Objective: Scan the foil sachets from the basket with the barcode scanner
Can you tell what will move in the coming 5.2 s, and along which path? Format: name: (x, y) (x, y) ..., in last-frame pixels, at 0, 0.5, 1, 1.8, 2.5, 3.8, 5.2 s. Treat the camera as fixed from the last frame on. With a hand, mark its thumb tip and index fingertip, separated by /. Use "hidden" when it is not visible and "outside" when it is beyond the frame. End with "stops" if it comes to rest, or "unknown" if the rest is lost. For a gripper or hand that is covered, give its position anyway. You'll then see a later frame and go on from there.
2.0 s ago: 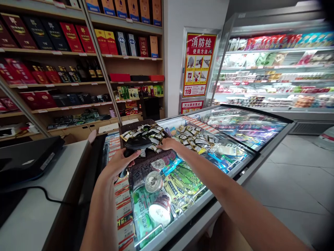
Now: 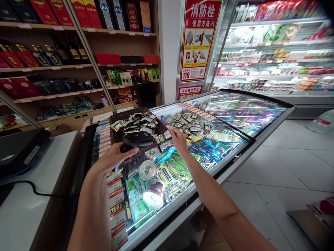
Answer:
black handheld barcode scanner: (136, 140) (132, 136) (115, 134) (103, 137) (126, 134) (138, 139) (123, 137)
gold-edged foil sachet: (163, 141) (169, 132) (175, 130) hidden hidden hidden hidden
gold-edged foil sachet: hidden hidden hidden (128, 138) (166, 133) (166, 136) hidden
left hand: (142, 149)/(134, 152) (138, 147)/(130, 150) (126, 146)/(115, 148) (112, 143)/(105, 151) (134, 143)/(127, 149) (144, 148)/(134, 153) (131, 146)/(122, 151)
right hand: (170, 127)/(174, 137) (178, 123)/(177, 131) (175, 127)/(178, 128) (128, 144)/(131, 137) (172, 126)/(174, 133) (173, 126)/(175, 135) (174, 130)/(177, 133)

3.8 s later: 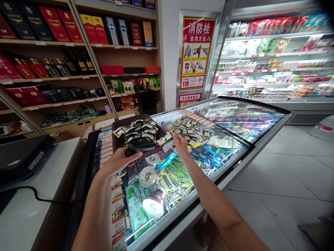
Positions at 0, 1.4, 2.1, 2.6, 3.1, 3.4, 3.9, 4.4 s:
black handheld barcode scanner: (140, 145) (125, 143) (107, 142) (112, 142) (133, 141) (137, 140) (137, 141) (131, 139)
gold-edged foil sachet: hidden hidden (148, 142) (147, 138) (171, 136) (171, 136) (170, 137) (175, 135)
left hand: (146, 153)/(136, 159) (133, 151)/(124, 157) (117, 151)/(106, 157) (121, 152)/(110, 157) (138, 149)/(132, 155) (142, 150)/(136, 153) (144, 151)/(135, 156) (137, 149)/(131, 153)
right hand: (173, 133)/(175, 141) (175, 137)/(178, 139) (144, 144)/(151, 139) (146, 142)/(150, 136) (178, 129)/(176, 131) (180, 128)/(178, 130) (179, 128)/(176, 131) (184, 127)/(182, 130)

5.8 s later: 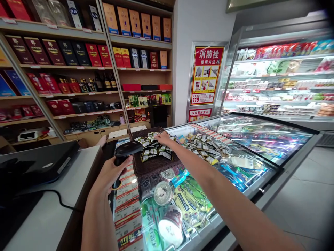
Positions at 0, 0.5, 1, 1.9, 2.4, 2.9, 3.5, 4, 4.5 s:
black handheld barcode scanner: (127, 150) (131, 149) (151, 148) (156, 149) (142, 148) (135, 149) (138, 150) (149, 150) (152, 149)
gold-edged foil sachet: (153, 136) (156, 134) (183, 148) (184, 148) hidden hidden hidden hidden hidden
gold-edged foil sachet: hidden hidden hidden hidden hidden (168, 146) (174, 146) (183, 149) (183, 151)
left hand: (136, 158)/(126, 164) (140, 158)/(130, 162) (158, 159)/(149, 164) (162, 158)/(152, 166) (151, 157)/(142, 162) (143, 157)/(132, 163) (146, 158)/(137, 163) (157, 160)/(146, 164) (161, 160)/(150, 163)
right hand: (155, 138)/(154, 139) (157, 133)/(160, 134) (190, 142)/(188, 142) (191, 141)/(189, 143) unknown

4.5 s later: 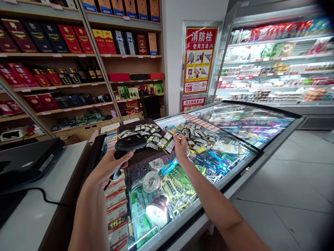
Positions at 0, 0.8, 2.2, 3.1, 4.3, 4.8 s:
black handheld barcode scanner: (129, 144) (134, 142) (126, 142) (119, 145) (136, 143) (141, 144)
gold-edged foil sachet: hidden hidden (156, 139) (150, 145) (176, 142) (176, 142)
left hand: (138, 154)/(129, 158) (141, 151)/(133, 157) (133, 151)/(127, 156) (127, 153)/(119, 157) (144, 155)/(135, 156) (148, 156)/(138, 159)

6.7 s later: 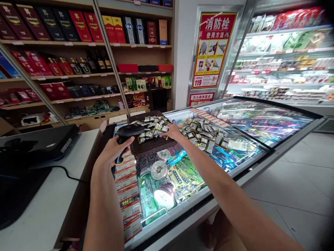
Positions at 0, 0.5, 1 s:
black handheld barcode scanner: (129, 132) (137, 130) (153, 136)
gold-edged foil sachet: (161, 132) (171, 134) (179, 135)
left hand: (137, 139)/(127, 144) (145, 139)/(135, 143) (158, 145)/(147, 150)
right hand: (160, 136)/(164, 127) (175, 133)/(173, 130) (182, 126)/(181, 126)

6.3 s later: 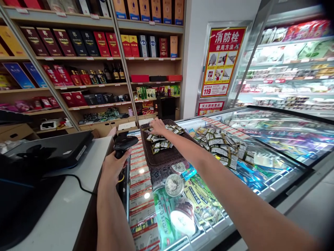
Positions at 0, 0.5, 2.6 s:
black handheld barcode scanner: (125, 143) (147, 137) (133, 143)
left hand: (134, 149)/(128, 154) (158, 149)/(146, 150) (142, 151)/(133, 155)

